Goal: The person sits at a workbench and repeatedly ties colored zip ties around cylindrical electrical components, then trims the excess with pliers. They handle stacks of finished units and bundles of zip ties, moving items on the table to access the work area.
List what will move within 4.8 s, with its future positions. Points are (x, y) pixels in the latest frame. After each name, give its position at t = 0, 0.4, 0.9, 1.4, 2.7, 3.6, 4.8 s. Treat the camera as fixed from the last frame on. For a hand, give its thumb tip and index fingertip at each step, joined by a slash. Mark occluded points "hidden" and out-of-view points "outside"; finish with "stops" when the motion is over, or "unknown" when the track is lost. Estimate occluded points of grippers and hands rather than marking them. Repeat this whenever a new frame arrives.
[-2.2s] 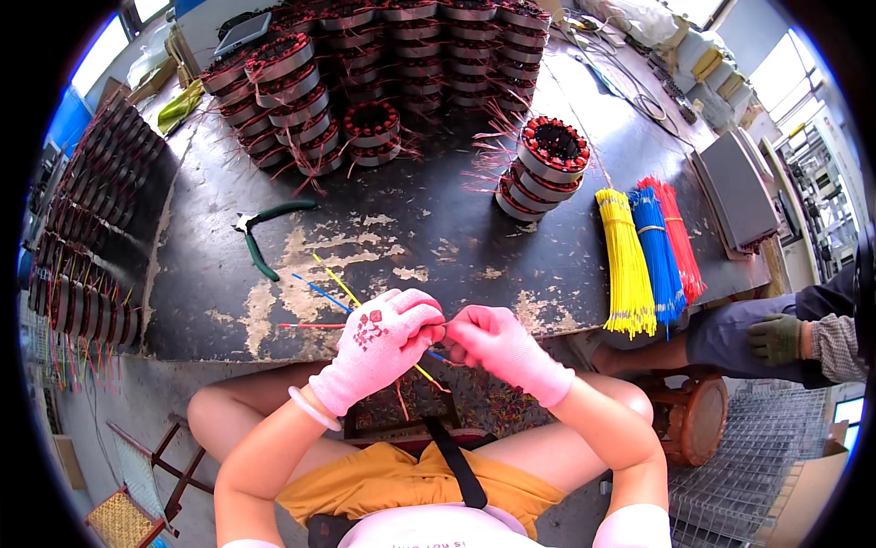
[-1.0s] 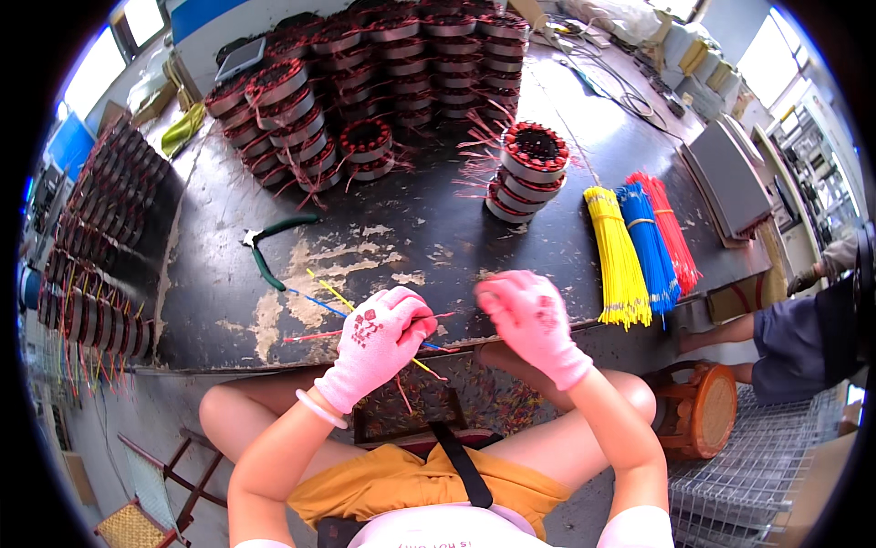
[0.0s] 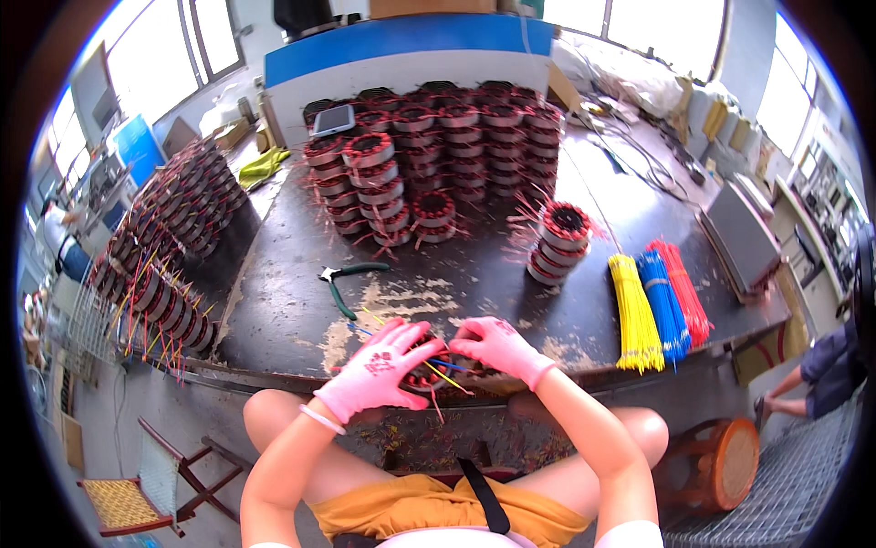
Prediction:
round motor stator with red windings: (422, 367) (437, 370) (428, 366) (411, 334) (407, 330) (408, 330) (398, 323)
green-handled cutting pliers: (337, 278) (337, 278) (343, 273) (501, 337) (490, 338) (477, 326) (479, 330)
left hand: (423, 400)/(439, 342) (443, 400)/(453, 343) (442, 399)/(448, 340) (418, 368)/(419, 309) (411, 361)/(408, 301) (409, 362)/(413, 302) (406, 354)/(386, 302)
right hand: (454, 345)/(462, 346) (361, 303)/(385, 264) (353, 288)/(376, 276) (514, 355)/(498, 365) (499, 350)/(491, 373) (485, 341)/(484, 362) (489, 337)/(477, 363)

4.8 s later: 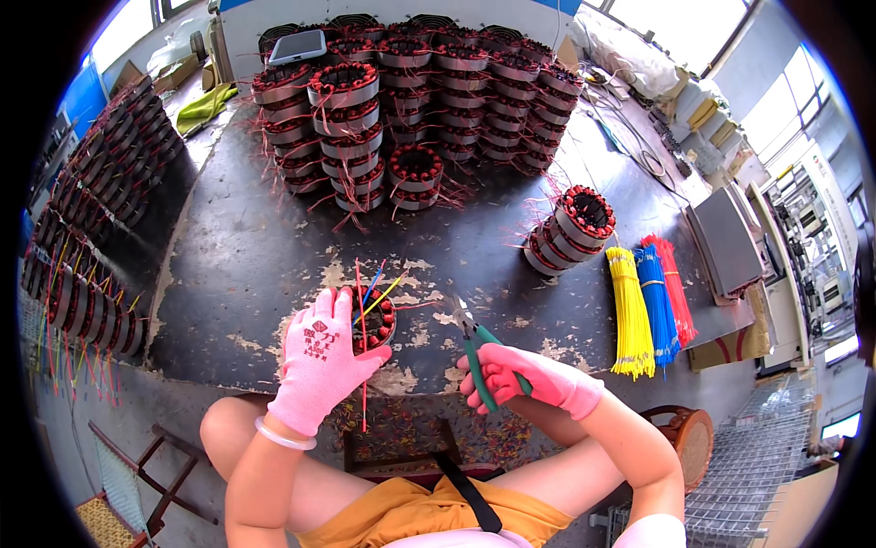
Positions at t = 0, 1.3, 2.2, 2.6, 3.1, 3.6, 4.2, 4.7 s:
round motor stator with red windings: (364, 318) (359, 324) (321, 340) (59, 321) (49, 269) (54, 271) (50, 280) (50, 280)
green-handled cutting pliers: (476, 340) (479, 322) (303, 253) stops
stack of stators with colored leads: (93, 315) (93, 315) (93, 315) (93, 315) (93, 315) (93, 315) (93, 315) (114, 297)
red wire tie: (363, 336) (342, 339) hidden hidden hidden hidden hidden hidden
left hand: (374, 357)/(348, 291) (361, 365)/(342, 288) (348, 375)/(320, 301) (98, 336)/(52, 267) (67, 274)/(42, 245) (68, 270)/(49, 244) (160, 334)/(135, 324) (166, 305)/(133, 333)
right hand: (482, 343)/(460, 366) (478, 334)/(470, 348) (424, 333)/(411, 294) (412, 343)/(401, 306) (416, 357)/(405, 322) (419, 357)/(408, 323) (425, 347)/(412, 316) (427, 349)/(414, 319)

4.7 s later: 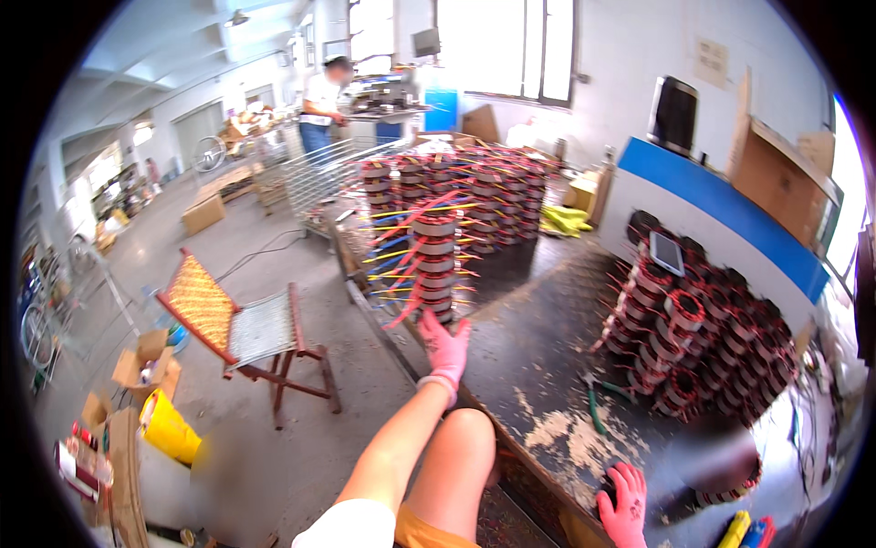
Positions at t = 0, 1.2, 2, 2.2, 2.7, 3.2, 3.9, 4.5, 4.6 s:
round motor stator with red windings: (434, 222) (425, 208) (435, 185) (447, 187) (445, 179) hidden hidden hidden hidden
stack of stators with colored leads: (434, 274) (428, 250) (435, 224) (446, 224) (445, 217) (447, 218) hidden hidden hidden
round motor stator with red windings: (746, 467) (746, 467) (746, 467) (746, 467) (746, 467) (746, 467) (700, 469) (630, 495) (631, 496)
left hand: (465, 321)/(423, 306) (448, 288)/(404, 271) (449, 263)/(420, 241) (449, 260)/(422, 235) (456, 257)/(431, 231) (468, 300)/(460, 275) (576, 495)/(612, 469) (607, 512)/(627, 496) (609, 512)/(627, 498)
right hand: (600, 497)/(611, 474) (555, 489)/(556, 468) (488, 447)/(491, 422) (486, 448)/(489, 422) (487, 448)/(490, 422) (521, 442)/(527, 425) (662, 493)/(683, 482) outside outside

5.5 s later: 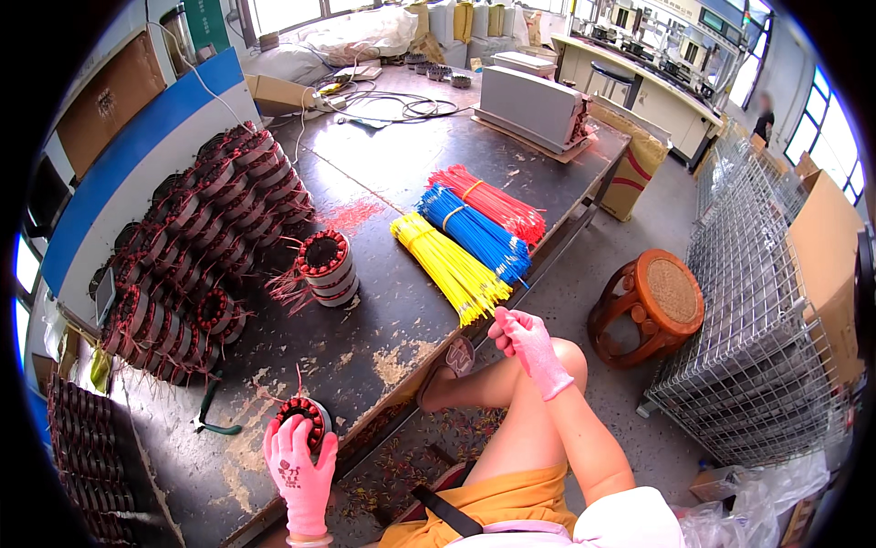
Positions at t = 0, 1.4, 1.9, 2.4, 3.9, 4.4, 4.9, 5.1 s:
round motor stator with red windings: (301, 425) (293, 445) (307, 442) (311, 452) hidden hidden hidden hidden
yellow wire tie: (479, 300) (366, 280) (282, 445) (290, 447) (298, 452) stops
left hand: (325, 441)/(306, 424) (320, 466)/(297, 446) (304, 423)/(301, 412) (309, 429)/(304, 411) (335, 423)/(327, 416) stops
right hand: (497, 308)/(494, 328) (470, 361)/(461, 362) (351, 431)/(346, 420) (339, 406)/(339, 404) (333, 403)/(335, 401) (354, 414)/(333, 399) (351, 416)/(337, 404) (345, 419)/(337, 407)

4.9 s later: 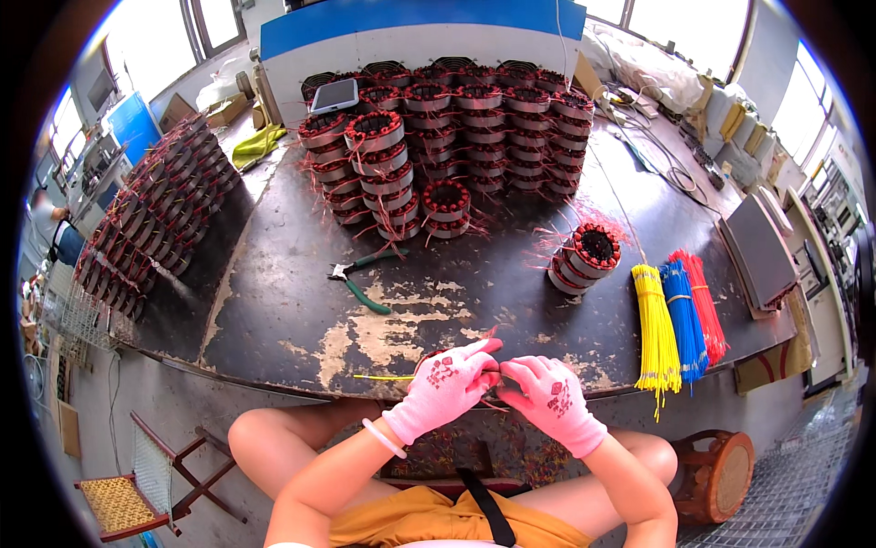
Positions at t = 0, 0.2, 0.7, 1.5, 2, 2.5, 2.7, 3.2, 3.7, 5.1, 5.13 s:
yellow wire tie: (422, 377) (423, 376) (422, 376) (427, 377) (425, 378) (421, 378) (419, 378) (420, 379) (416, 381) (411, 360) (409, 360)
left hand: (490, 379)/(492, 370) (490, 377)/(491, 368) (487, 376)/(487, 369) (482, 378)/(487, 368) (486, 381)/(488, 370) (480, 379)/(481, 370) (479, 381)/(483, 372) (481, 380)/(485, 372) (473, 382)/(481, 371) (461, 374)/(466, 353) (457, 372)/(461, 351)
right hand: (507, 385)/(508, 368) (501, 383)/(502, 369) (498, 382)/(500, 371) (495, 380)/(502, 368) (499, 374)/(497, 383) (499, 386)/(503, 362) (493, 387)/(492, 388) (494, 375)/(495, 382) (496, 380)/(488, 392) (476, 370)/(484, 376) (474, 371)/(483, 376)

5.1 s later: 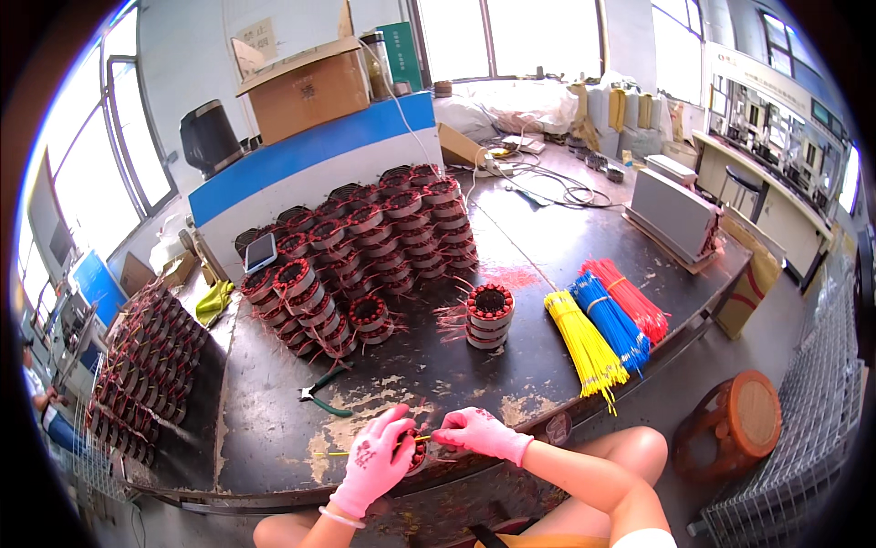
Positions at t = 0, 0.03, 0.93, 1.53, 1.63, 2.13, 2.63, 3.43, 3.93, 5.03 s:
blue wire tie: hidden hidden (625, 361) (382, 441) (388, 446) (383, 459) (379, 455) (384, 450) stops
left hand: (416, 442)/(414, 425) (413, 442)/(410, 425) (410, 439)/(406, 420) (403, 442)/(402, 423) (410, 435)/(409, 414) (429, 442)/(427, 430) (435, 441)/(430, 432) (439, 438)/(438, 432) stops
right hand: (432, 436)/(445, 440) (431, 438)/(445, 440) (639, 365)/(633, 381) (448, 422)/(450, 419) (436, 425)/(438, 425) (446, 439)/(445, 432) (444, 425)/(440, 420) (458, 435)/(439, 413) (456, 437)/(457, 437) (455, 430)/(455, 426)

